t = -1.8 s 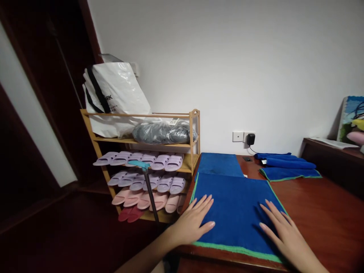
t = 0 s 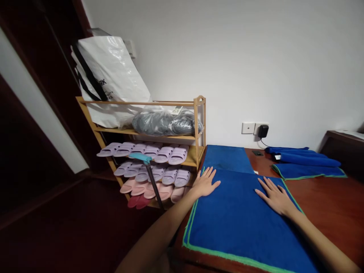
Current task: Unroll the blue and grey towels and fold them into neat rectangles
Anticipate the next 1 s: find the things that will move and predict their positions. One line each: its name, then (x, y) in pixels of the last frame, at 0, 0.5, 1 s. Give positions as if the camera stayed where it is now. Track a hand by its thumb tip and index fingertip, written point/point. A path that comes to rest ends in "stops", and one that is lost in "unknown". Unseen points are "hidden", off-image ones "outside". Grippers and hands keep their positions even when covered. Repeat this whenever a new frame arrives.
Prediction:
blue towel with green trim: (242, 216) (243, 217) (246, 240)
left hand: (220, 182)/(217, 170) (221, 185)/(217, 173) (218, 206)/(215, 189)
right hand: (257, 192)/(259, 180) (259, 196)/(261, 182) (268, 225)/(269, 202)

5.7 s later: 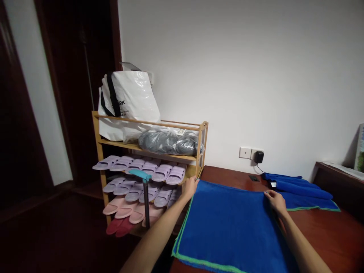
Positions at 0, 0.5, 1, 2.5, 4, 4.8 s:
blue towel with green trim: (233, 226) (229, 224) (230, 234) (232, 191) (233, 187) (233, 187)
blue towel with green trim: (308, 203) (308, 203) (308, 203) (308, 203) (318, 230) (311, 244)
rolled blue towel with white tag: (303, 191) (303, 191) (303, 191) (303, 191) (303, 191) (306, 203)
left hand: (198, 180)/(197, 181) (216, 198)/(213, 189) (218, 224)/(215, 205) unknown
right hand: (264, 189)/(266, 192) (241, 203)/(246, 195) (251, 230)/(249, 213) (234, 210)/(236, 198) (292, 254)/(290, 242) (307, 206)/(308, 212)

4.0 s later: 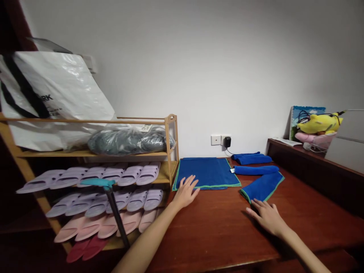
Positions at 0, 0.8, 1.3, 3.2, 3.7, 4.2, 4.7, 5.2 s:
blue towel with green trim: (263, 187) (260, 198) (264, 210) (216, 223) (217, 233) (219, 238) (234, 230) (226, 241)
left hand: (198, 189)/(199, 182) (243, 225)/(243, 209) (236, 236)/(238, 219) (199, 200)/(202, 195) (187, 240)/(192, 238) (217, 250)/(216, 221) (218, 252)/(216, 222) outside/(191, 238)
right hand: (249, 210)/(250, 203) (261, 174)/(262, 177) (272, 192)/(270, 189) unknown

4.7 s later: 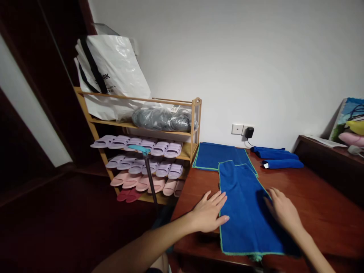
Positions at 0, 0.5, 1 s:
blue towel with green trim: (247, 209) (237, 213) (241, 215)
left hand: (230, 220)/(230, 199) (200, 230)/(208, 204) (188, 240)/(197, 214)
right hand: (265, 202)/(265, 195) (261, 217)/(260, 199) (290, 240)/(282, 222)

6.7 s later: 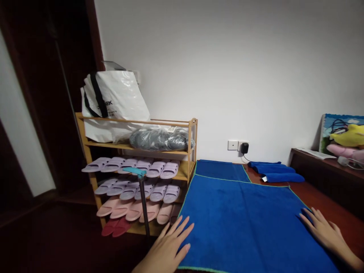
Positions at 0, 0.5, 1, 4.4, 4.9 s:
blue towel with green trim: (245, 224) (247, 226) (256, 228) (247, 223) (269, 218)
left hand: (189, 245)/(195, 224) (203, 235)/(205, 216) (204, 237)/(207, 218) (240, 153)/(236, 155) (211, 138)/(208, 139)
right hand: (304, 221)/(301, 213) (298, 245)/(287, 229) (251, 248)/(246, 224) unknown

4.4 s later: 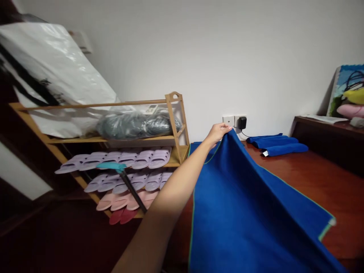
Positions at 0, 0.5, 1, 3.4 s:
blue towel with green trim: (247, 209) (282, 216) (261, 195) (246, 246)
left hand: (235, 128)/(230, 131) (187, 108)/(185, 111) (165, 120)/(164, 113) (135, 176)/(132, 185)

